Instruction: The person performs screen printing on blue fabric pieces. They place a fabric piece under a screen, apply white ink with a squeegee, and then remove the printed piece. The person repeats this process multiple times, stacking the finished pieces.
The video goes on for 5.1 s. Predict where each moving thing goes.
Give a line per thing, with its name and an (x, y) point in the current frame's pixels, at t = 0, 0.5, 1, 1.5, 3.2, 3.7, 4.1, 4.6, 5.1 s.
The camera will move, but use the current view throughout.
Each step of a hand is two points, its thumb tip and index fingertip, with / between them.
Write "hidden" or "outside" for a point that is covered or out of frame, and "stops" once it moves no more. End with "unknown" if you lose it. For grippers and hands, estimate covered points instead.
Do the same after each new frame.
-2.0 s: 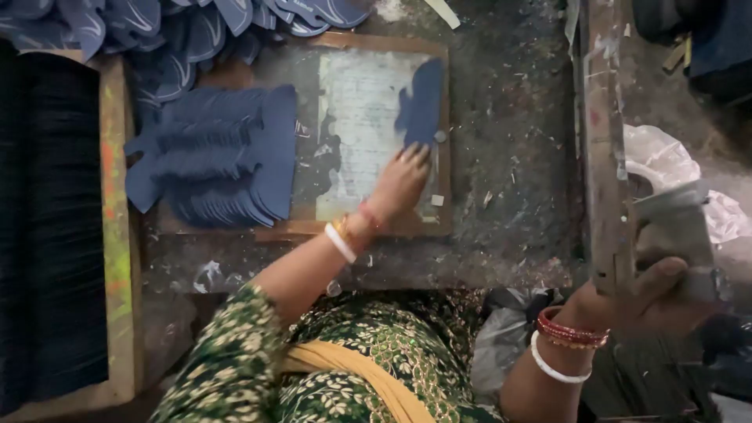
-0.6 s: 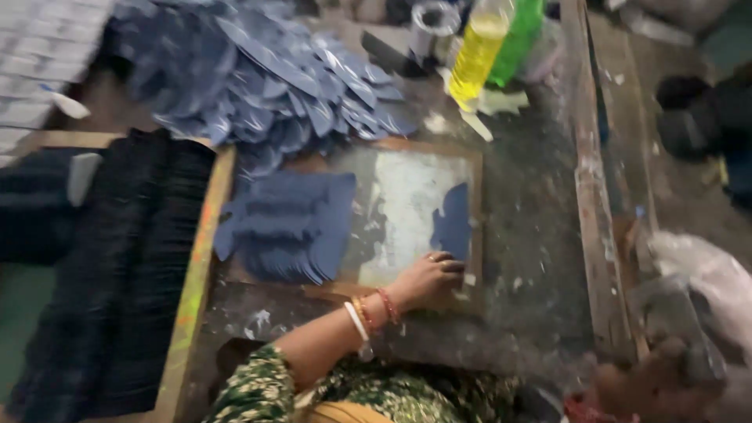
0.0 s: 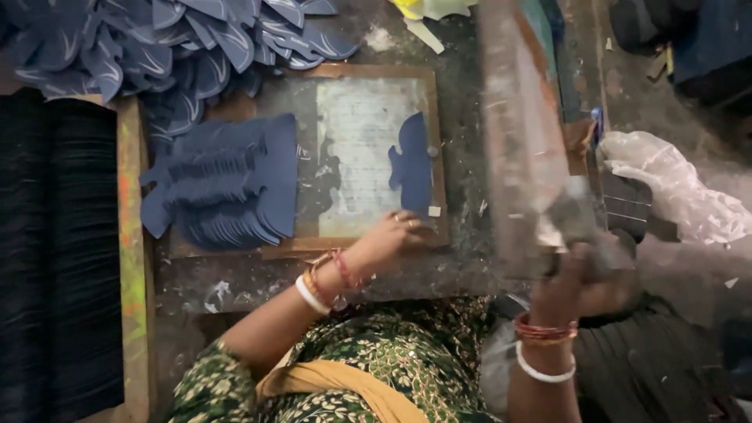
wooden screen printing frame: (535, 129) (482, 128) (480, 133) (476, 135) hidden (638, 125) (650, 149) (649, 157) (633, 162)
squeegee: (578, 226) (448, 222) (417, 114) (464, 215) hidden hidden hidden (736, 259) (706, 235)
stack of blue fabric pieces: (223, 182) (223, 182) (223, 182) (223, 182) (238, 192) (253, 173) stops
blue fabric piece: hidden hidden hidden hidden hidden (316, 147) (352, 164) (428, 134) (431, 155)
left hand: (416, 256)/(426, 248) (393, 269)/(364, 258) (392, 276)/(361, 262) (395, 268)/(369, 254) (231, 168)/(202, 151) (350, 207)/(338, 183) (379, 224)/(382, 210) (429, 201)/(438, 196) (430, 237)/(445, 221)
right hand: (581, 247)/(601, 236) (464, 224)/(460, 207) (427, 136)/(417, 121) (473, 238)/(469, 223) unknown

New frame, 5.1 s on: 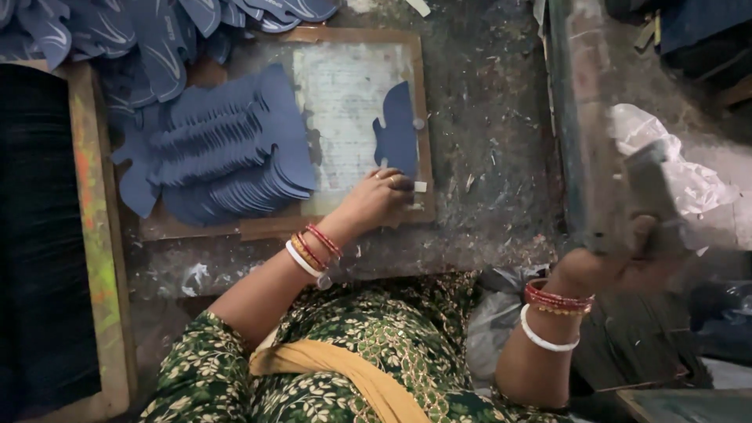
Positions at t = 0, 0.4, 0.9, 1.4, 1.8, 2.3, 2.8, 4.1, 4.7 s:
wooden screen printing frame: (587, 129) (454, 115) (444, 109) (446, 120) (457, 126) (581, 114) (574, 110) (576, 131) (446, 117)
squeegee: (652, 194) (465, 198) (380, 90) (391, 220) (464, 228) hidden hidden (645, 208) (394, 169)
blue fabric piece: (396, 132) hidden hidden hidden (368, 146) (407, 157) hidden hidden hidden
blue fabric piece: hidden hidden hidden hidden hidden hidden (290, 136) (396, 134) hidden
left hand: (399, 216)/(414, 199) (370, 241)/(356, 238) (367, 261)/(334, 249) (369, 262)/(340, 249) (394, 269)/(382, 247) (395, 148)/(391, 138) (328, 212)/(318, 195) (400, 216)/(412, 198) (369, 271)/(341, 264)
right hand: (647, 222)/(659, 221) (476, 211)/(472, 191) (387, 97)/(382, 84) (412, 231)/(390, 219) (462, 227)/(463, 213) (653, 253)/(657, 248) (646, 248)/(674, 241) (643, 236)/(655, 234) (406, 173)/(407, 170)

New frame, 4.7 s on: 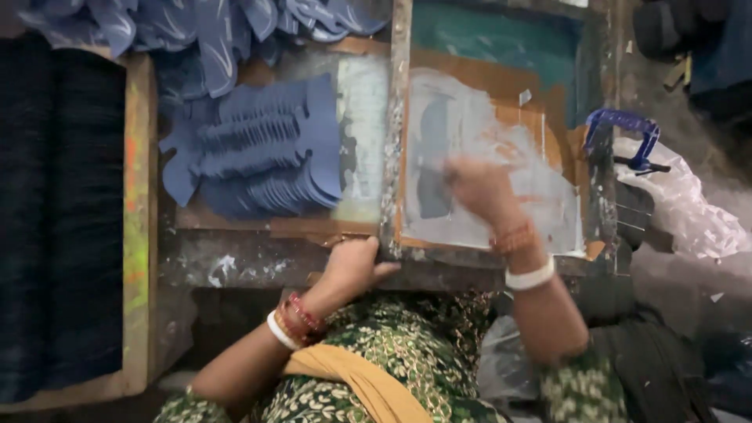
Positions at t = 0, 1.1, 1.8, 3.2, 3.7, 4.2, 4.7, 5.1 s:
wooden screen printing frame: (496, 129) (547, 140) (594, 110) (607, 152) (614, 167) (507, 132) (486, 131) (493, 138)
squeegee: (437, 174) (583, 245) (650, 255) (665, 253) (674, 252) (517, 208) (453, 205) (434, 87)
blue fabric piece: hidden hidden hidden (431, 97) (440, 140) hidden hidden hidden
left hand: (397, 271)/(370, 261) (423, 230)/(435, 210) (258, 4)/outside (436, 158)/(447, 149) (432, 227)/(445, 206) (387, 220)/(386, 236) (388, 261)/(363, 251) (393, 266)/(366, 249)
right hand: (448, 180)/(450, 177) (580, 265)/(578, 251) (648, 267)/(679, 267) (661, 274)/(675, 272) (675, 274)/(696, 271) (517, 220)/(526, 206) (449, 201)/(456, 202) (445, 97)/(434, 82)

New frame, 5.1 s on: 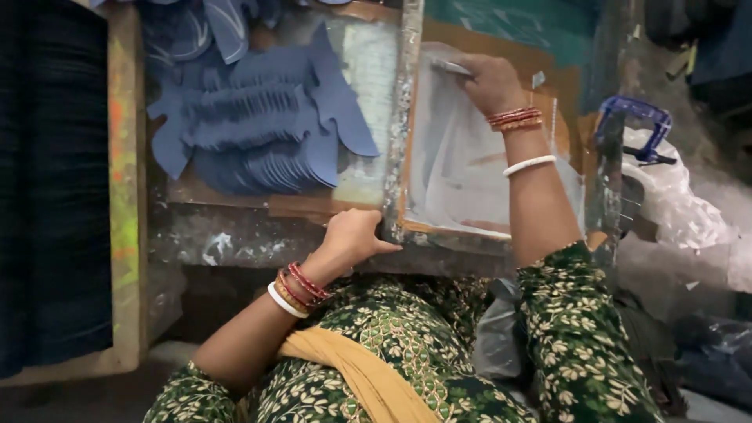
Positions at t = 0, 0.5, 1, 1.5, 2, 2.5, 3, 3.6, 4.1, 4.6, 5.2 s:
wooden screen printing frame: (508, 123) (503, 121) (596, 151) (642, 142) (630, 147) (627, 153) (546, 129) (499, 124) (519, 128) (625, 135) (631, 140)
squeegee: (449, 67) (438, 218) (639, 248) (685, 274) (676, 267) (675, 260) (553, 230) (427, 119) (477, 234) (668, 268) (681, 267)
blue fabric piece: (338, 94) (338, 94) (338, 94) (338, 94) (446, 90) (450, 135) (441, 141) hidden hidden (448, 168) (450, 171)
left hand: (398, 249)/(370, 231) (395, 248)/(368, 230) (414, 148)/(408, 140) (370, 67)/(355, 59) (450, 160)/(457, 140) (433, 217)/(450, 197) (425, 265)/(428, 257) (387, 264)/(361, 247) (421, 282)/(402, 264) (422, 154)/(423, 150) (432, 155)/(432, 149)
right hand: (460, 78)/(450, 61) (453, 233)/(442, 215) (641, 276)/(654, 273) (688, 291)/(701, 287) (682, 281)/(678, 284) (676, 279)/(684, 281) (556, 238)/(560, 225) (445, 136)/(430, 120) (482, 250)/(485, 237) (660, 284)/(669, 282) (674, 285)/(714, 285)

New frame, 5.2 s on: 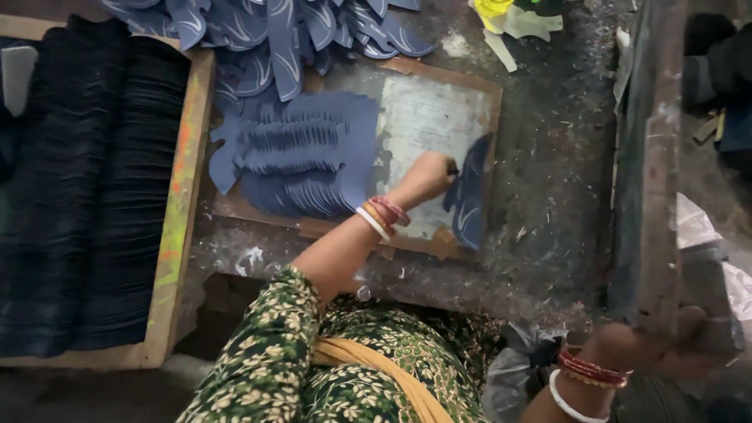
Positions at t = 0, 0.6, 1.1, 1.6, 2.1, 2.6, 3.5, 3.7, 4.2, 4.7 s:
wooden screen printing frame: (649, 165) (658, 171) (647, 166) (654, 180) (657, 184) (661, 186) (514, 147) (515, 147) (588, 160) (658, 165)
squeegee: (703, 294) (707, 295) (696, 280) (696, 286) (700, 282) (702, 272) (448, 136) (437, 224) (608, 266) (721, 303)
blue fabric piece: hidden (365, 142) (388, 146) (383, 128) (468, 106) (466, 148) hidden hidden (458, 167) (458, 167)
blue fabric piece: hidden hidden (396, 139) (407, 120) (381, 141) (381, 141) (381, 141) (381, 141) (381, 141) (436, 173)
left hand: (452, 175)/(452, 169) (359, 219)/(359, 192) (392, 213)/(390, 206) (379, 162)/(375, 160) (468, 170)/(479, 165) (452, 228)/(470, 208) (400, 280)/(377, 263) (402, 280)/(377, 264) (455, 250)/(464, 228) (452, 169)/(446, 159)
right hand: (694, 312)/(739, 315) (689, 328)/(746, 339) (681, 307)/(696, 301) (688, 307)/(708, 300) (699, 303)/(703, 300) (699, 296)/(693, 299) (458, 155)/(442, 135) (451, 243)/(435, 225) (591, 283)/(596, 275) (700, 336)/(722, 331)

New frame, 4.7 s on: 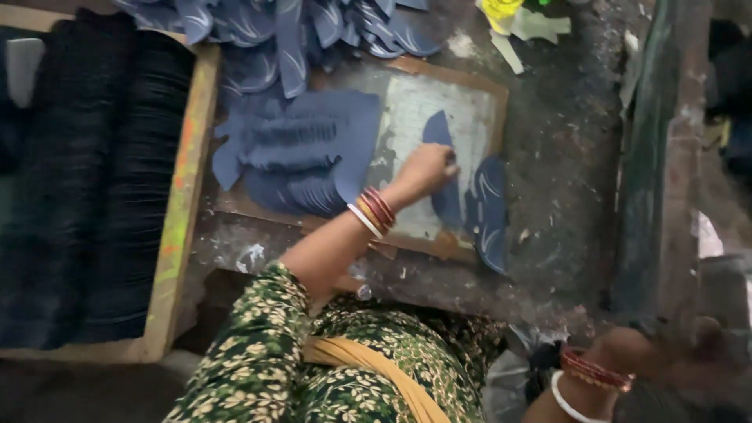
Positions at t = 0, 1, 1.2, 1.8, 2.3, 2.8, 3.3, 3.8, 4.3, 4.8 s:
wooden screen printing frame: (660, 165) (661, 166) (668, 175) (666, 195) (607, 169) (524, 147) (528, 145) (528, 149) (595, 175) (562, 138)
squeegee: (723, 300) (709, 297) (722, 300) (721, 292) (616, 268) (468, 228) (457, 136) (502, 234) (637, 299) (584, 270)
blue fabric piece: (442, 170) (460, 145) (481, 165) (472, 155) (474, 160) hidden hidden hidden (452, 185) hidden
left hand: (457, 168)/(451, 159) (430, 179)/(432, 174) (450, 217)/(463, 200) (449, 235)/(471, 213) (456, 260)/(468, 254) (411, 264)/(383, 248) (410, 272)/(381, 253) (417, 265)/(394, 250) (437, 185)/(434, 170) (387, 106)/(394, 87)
right hand: (701, 332)/(723, 328) (695, 320)/outside (701, 321)/(727, 318) (709, 316)/(735, 317) (609, 267)/(621, 261) (475, 235)/(473, 220) (469, 155)/(461, 143) (500, 252)/(503, 234) (615, 315)/(631, 311) (573, 284)/(578, 277)

